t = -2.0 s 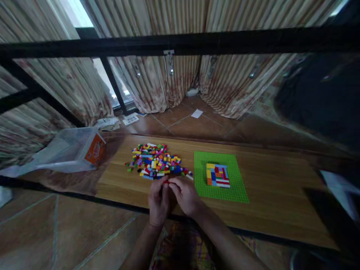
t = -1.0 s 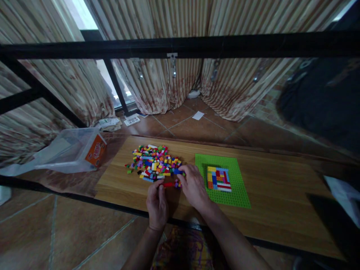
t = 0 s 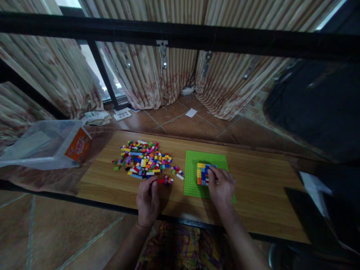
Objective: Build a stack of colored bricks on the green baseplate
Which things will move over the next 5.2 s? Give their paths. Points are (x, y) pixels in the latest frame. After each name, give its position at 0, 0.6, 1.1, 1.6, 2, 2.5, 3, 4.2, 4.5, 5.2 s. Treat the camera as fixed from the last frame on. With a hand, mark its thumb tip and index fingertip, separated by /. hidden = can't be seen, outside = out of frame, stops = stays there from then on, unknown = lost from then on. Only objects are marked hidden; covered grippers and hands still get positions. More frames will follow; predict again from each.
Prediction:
long red brick: (161, 181) (162, 181) (162, 182) (166, 183) (197, 193) (211, 171) stops
left hand: (155, 184)/(156, 178) (156, 184)/(157, 179) (157, 184)/(158, 178) (162, 186)/(166, 180) (193, 192)/(194, 181) (202, 178)/(202, 166) (207, 162)/(210, 161) (159, 183)/(155, 173) (153, 196)/(148, 186) (170, 188)/(161, 176)
right hand: (210, 172)/(209, 169) (209, 165)/(218, 161) (208, 165)/(213, 160) (212, 191)/(208, 180) (202, 199)/(196, 193) (216, 173)/(214, 173) (211, 175)/(208, 172) (232, 200)/(226, 194) (186, 201)/(182, 192) (178, 175)/(174, 169)

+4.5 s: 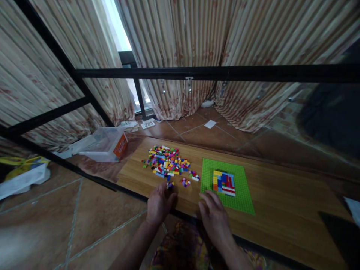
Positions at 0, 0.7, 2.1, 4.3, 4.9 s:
white brick: (195, 179) (191, 178) (231, 179) stops
left hand: (172, 194)/(169, 185) (187, 189)/(180, 178) (184, 183)/(183, 179) (183, 184)/(184, 179) (181, 184)/(184, 180)
right hand: (202, 203)/(199, 195) (195, 179)/(192, 174) (231, 179)/(230, 180) (259, 183)/(252, 182) (188, 186)/(183, 185)

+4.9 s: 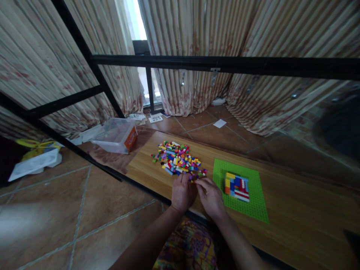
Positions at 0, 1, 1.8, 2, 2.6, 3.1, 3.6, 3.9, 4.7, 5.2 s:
light blue brick: (168, 170) (170, 172) (216, 197) (239, 194) (244, 180) (245, 183) stops
left hand: (190, 182)/(193, 178) (172, 175)/(171, 169) (208, 209)/(217, 190) (204, 199)/(207, 186) (198, 194)/(201, 189) (198, 194)/(201, 189) (199, 194)/(202, 190) (198, 194)/(202, 190) (198, 195)/(202, 192) (169, 165)/(170, 160)
right hand: (198, 184)/(192, 183) (203, 192)/(198, 189) (217, 200)/(212, 198) (239, 198)/(236, 196) (245, 183)/(243, 182) (249, 181)/(245, 184) (245, 180)/(243, 186) (244, 179)/(243, 187) (245, 179)/(244, 188) (251, 187)/(248, 191)

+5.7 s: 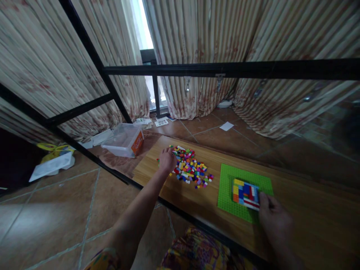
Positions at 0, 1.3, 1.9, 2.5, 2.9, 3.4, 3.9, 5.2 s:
yellow and white brick piece: hidden hidden hidden (186, 160) (185, 159) (196, 177) (204, 188) (182, 168)
left hand: (174, 155)/(175, 149) (181, 172)/(188, 163) (187, 178)/(190, 176) (188, 162)/(186, 162) (185, 159)/(183, 157) (195, 177)/(196, 172) (206, 191)/(204, 194) (170, 157)/(169, 154)
right hand: (262, 196)/(259, 200) (271, 196)/(261, 198) (266, 195)/(260, 199) (264, 194)/(258, 197) (263, 194)/(257, 197) (233, 185)/(228, 184) (205, 189)/(202, 191) (193, 163)/(187, 164)

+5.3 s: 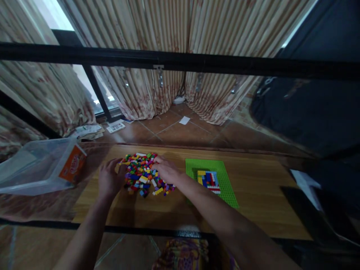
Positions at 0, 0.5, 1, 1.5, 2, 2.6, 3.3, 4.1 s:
long white brick: hidden hidden hidden hidden (127, 171) (143, 168) stops
long red brick: hidden hidden hidden hidden hidden (155, 157) (168, 192) (176, 196)
left hand: (125, 165)/(124, 161) (135, 160)/(143, 156) (139, 169)/(147, 166) (143, 177)/(149, 174) (136, 173)/(135, 172) (144, 171)/(144, 169) (169, 183)/(167, 186) unknown
right hand: (157, 170)/(151, 173) (161, 173)/(154, 176) (150, 166)/(146, 165) (148, 174)/(146, 173) (153, 158)/(157, 154) (152, 158)/(150, 158) (166, 183)/(167, 180) (176, 188)/(175, 186)

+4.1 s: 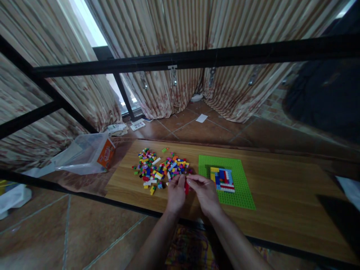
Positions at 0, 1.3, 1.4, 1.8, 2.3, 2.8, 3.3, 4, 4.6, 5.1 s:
long red brick: (187, 186) (238, 176) (240, 175) (233, 175) (233, 176) (233, 176) (232, 177) (233, 173) stops
right hand: (187, 179)/(186, 178) (241, 181)/(244, 181) (242, 180)/(244, 180) (235, 181)/(234, 180) (237, 179)/(233, 178) (233, 175)/(233, 177) (232, 174)/(231, 177) (215, 176)/(229, 167) (229, 176)/(234, 162) (230, 177)/(230, 161)

